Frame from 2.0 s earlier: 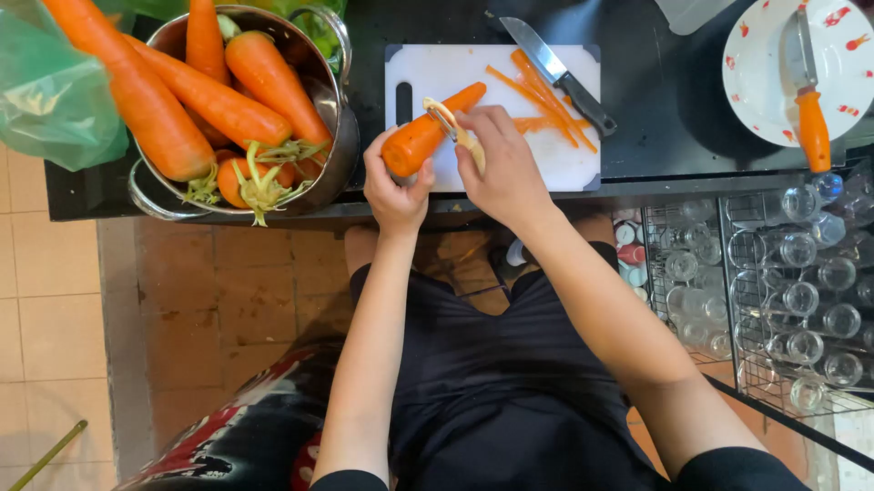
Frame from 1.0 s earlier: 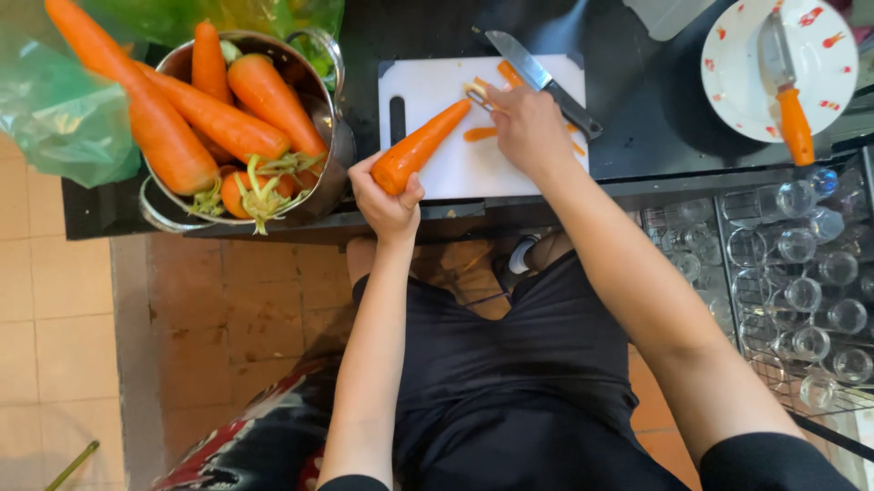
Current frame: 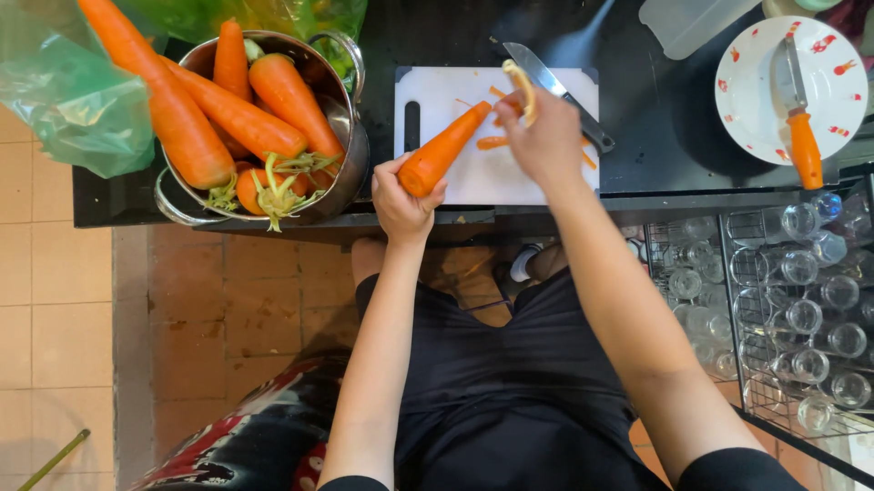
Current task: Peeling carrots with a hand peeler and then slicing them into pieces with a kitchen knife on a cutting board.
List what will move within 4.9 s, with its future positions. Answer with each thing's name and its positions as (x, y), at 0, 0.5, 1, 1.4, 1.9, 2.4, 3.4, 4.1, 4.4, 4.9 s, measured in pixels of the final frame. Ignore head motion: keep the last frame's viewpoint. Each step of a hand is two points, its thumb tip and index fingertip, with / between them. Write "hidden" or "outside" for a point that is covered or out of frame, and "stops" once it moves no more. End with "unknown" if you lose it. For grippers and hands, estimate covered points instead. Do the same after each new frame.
orange carrot: (441, 149) (428, 143) (433, 138) (433, 139) (434, 137) (433, 137) (429, 135) (432, 142) stops
cream hand peeler: (524, 94) (545, 100) (444, 165) (451, 166) (446, 175) (443, 171) (440, 152) (488, 166) (478, 157) (472, 151)
left hand: (452, 183)/(406, 158) (426, 178)/(387, 158) (445, 167)/(396, 143) (443, 166)/(403, 143) (438, 165)/(404, 142) (439, 165)/(402, 143) (437, 161)/(398, 139) (450, 171)/(402, 143) stops
right hand: (497, 108)/(505, 105) (517, 108)/(528, 85) (437, 173)/(447, 170) (434, 176)/(452, 168) (429, 187)/(450, 176) (428, 179)/(449, 171) (433, 166)/(451, 156) (463, 150)/(480, 151) (458, 149)/(468, 152) (454, 145)/(470, 148)

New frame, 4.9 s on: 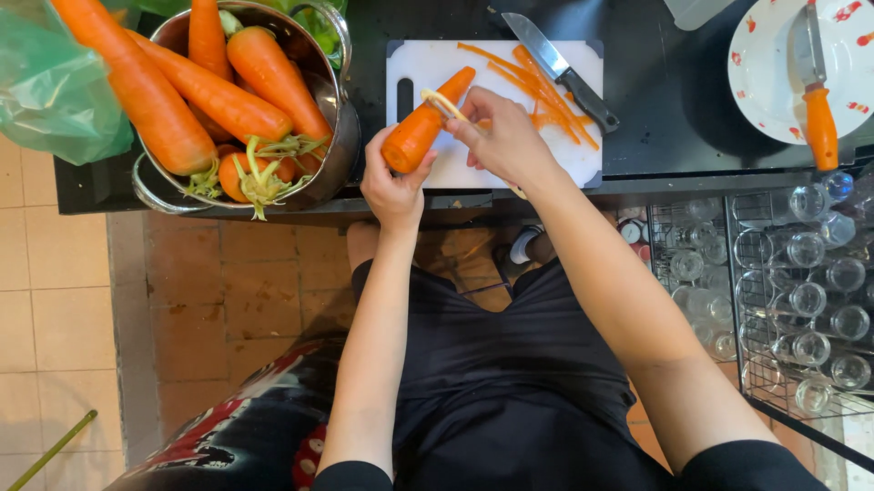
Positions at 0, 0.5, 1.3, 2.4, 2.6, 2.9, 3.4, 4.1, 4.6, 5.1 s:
cream hand peeler: (466, 131) (489, 87) (444, 145) (525, 73) (491, 138) (449, 145) (452, 140) (417, 138) (412, 146) (457, 121)
left hand: (439, 149)/(392, 129) (422, 155)/(380, 141) (437, 152)/(390, 146) (428, 147)/(376, 126) (426, 144)/(380, 120) (427, 145)/(385, 118) (413, 143)/(381, 113) (419, 146)/(380, 121) (425, 147)/(377, 125) (430, 155)/(385, 130)
right hand: (447, 126)/(465, 128) (478, 91)/(498, 93) (433, 164)/(442, 146) (515, 84)/(523, 62) (477, 113)/(477, 112) (429, 119)/(437, 114) (435, 105)/(447, 107) (411, 153)/(427, 136) (413, 158)/(422, 151) (444, 123)/(464, 118)

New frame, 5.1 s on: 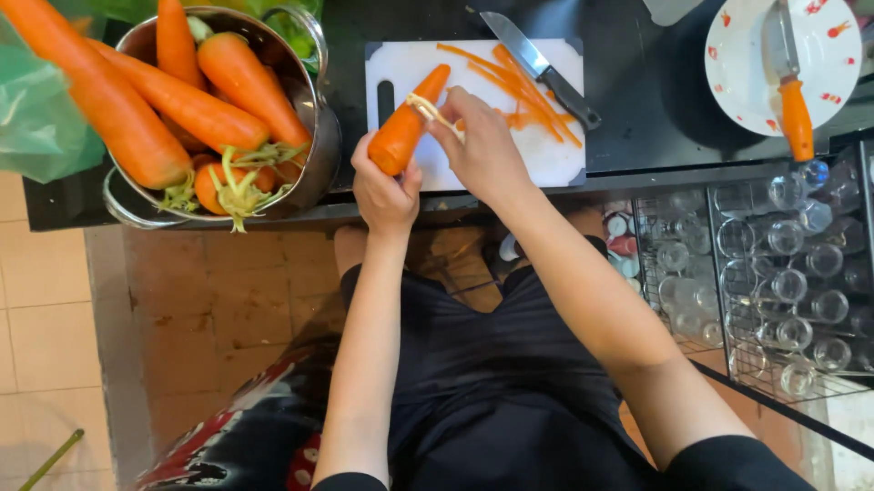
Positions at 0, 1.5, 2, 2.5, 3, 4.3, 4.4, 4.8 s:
cream hand peeler: (442, 121) (424, 152) (452, 137) (510, 95) (519, 91) (441, 130) (471, 110) (518, 93)
right hand: (430, 125)/(449, 118) (408, 160)/(427, 148) (430, 153)/(449, 128) (474, 122)/(493, 95) (491, 102)/(498, 105) (413, 141)/(411, 127) (445, 119)/(445, 109) (497, 110)/(500, 100)

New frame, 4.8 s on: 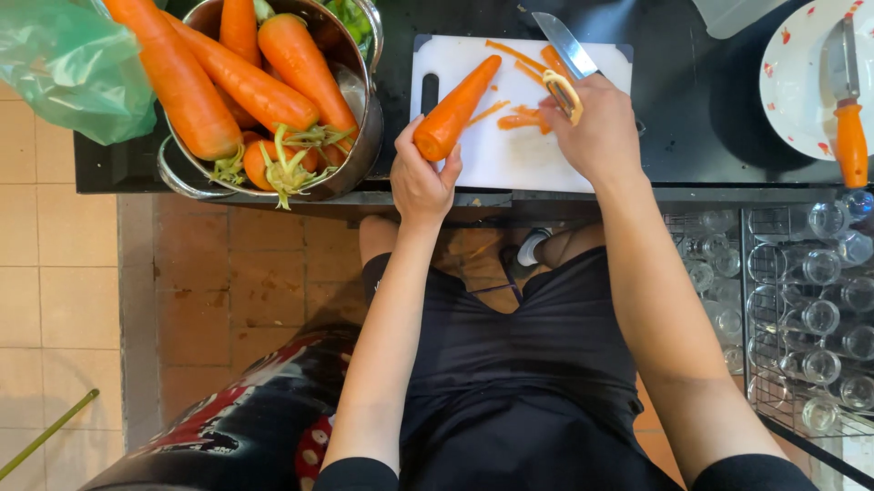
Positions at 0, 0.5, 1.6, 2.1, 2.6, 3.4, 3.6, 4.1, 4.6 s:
cream hand peeler: (567, 97) (497, 193) (592, 124) (546, 183) (461, 151) (485, 118) (480, 143) (457, 147) (464, 150)
right hand: (544, 112)/(548, 103) (481, 216)/(486, 197) (550, 148)/(569, 134) (542, 146)/(548, 154) (447, 157)/(462, 147) (476, 123)/(492, 121) (469, 140)/(480, 138) (457, 160)/(465, 152) (456, 155)/(468, 147)

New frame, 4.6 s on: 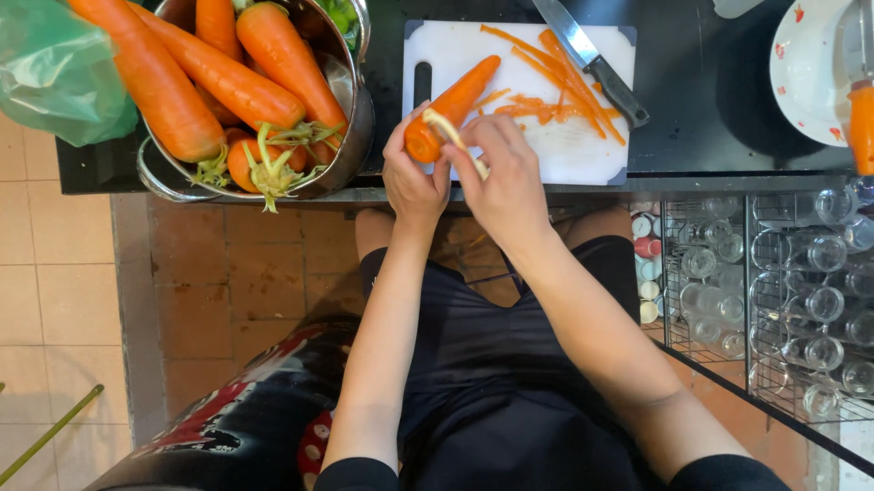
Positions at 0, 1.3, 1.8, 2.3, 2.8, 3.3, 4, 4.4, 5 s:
cream hand peeler: (459, 143) (527, 152) (485, 117) (486, 118) (553, 114) (563, 95) (466, 126) (450, 127) (441, 114)
right hand: (451, 148)/(464, 140) (485, 146)/(493, 118) (463, 127)/(470, 112) (452, 135)/(462, 107) (529, 94)/(552, 80) (528, 113)/(551, 101) (450, 132)/(463, 126) (448, 133)/(461, 132) (451, 140)/(454, 119)

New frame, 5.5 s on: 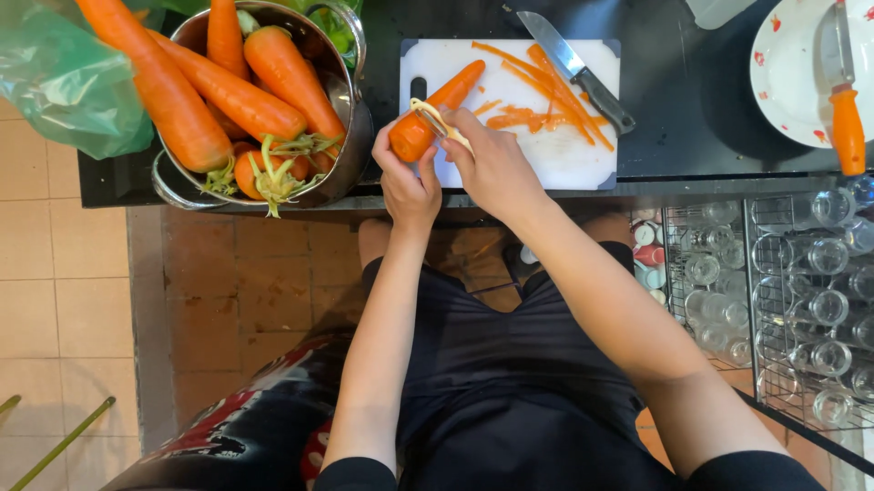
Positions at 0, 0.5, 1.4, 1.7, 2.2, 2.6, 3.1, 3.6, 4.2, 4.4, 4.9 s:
orange carrot: (434, 112) (431, 117) (424, 125) (423, 129) (422, 127) (422, 126) (432, 126) (449, 119) stops
cream hand peeler: (447, 128) (462, 113) (492, 83) (472, 101) (465, 129) (469, 129) (509, 144) (516, 158) (513, 146) (485, 128) (580, 113)
left hand: (433, 144)/(390, 122) (432, 148)/(389, 124) (424, 161)/(379, 131) (430, 163)/(382, 134) (424, 158)/(380, 132) (424, 157)/(379, 131) (435, 162)/(394, 132) (434, 149)/(417, 128) (440, 151)/(432, 140) (450, 154)/(437, 140) (456, 151)/(414, 126)
right hand: (444, 143)/(444, 116) (458, 124)/(460, 102) (490, 90)/(499, 73) (438, 128)/(462, 85) (427, 144)/(441, 111) (436, 138)/(444, 114) (478, 126)/(478, 111) (483, 158)/(490, 120) (475, 144)/(497, 127) (448, 128)/(475, 116) (538, 114)/(569, 93)

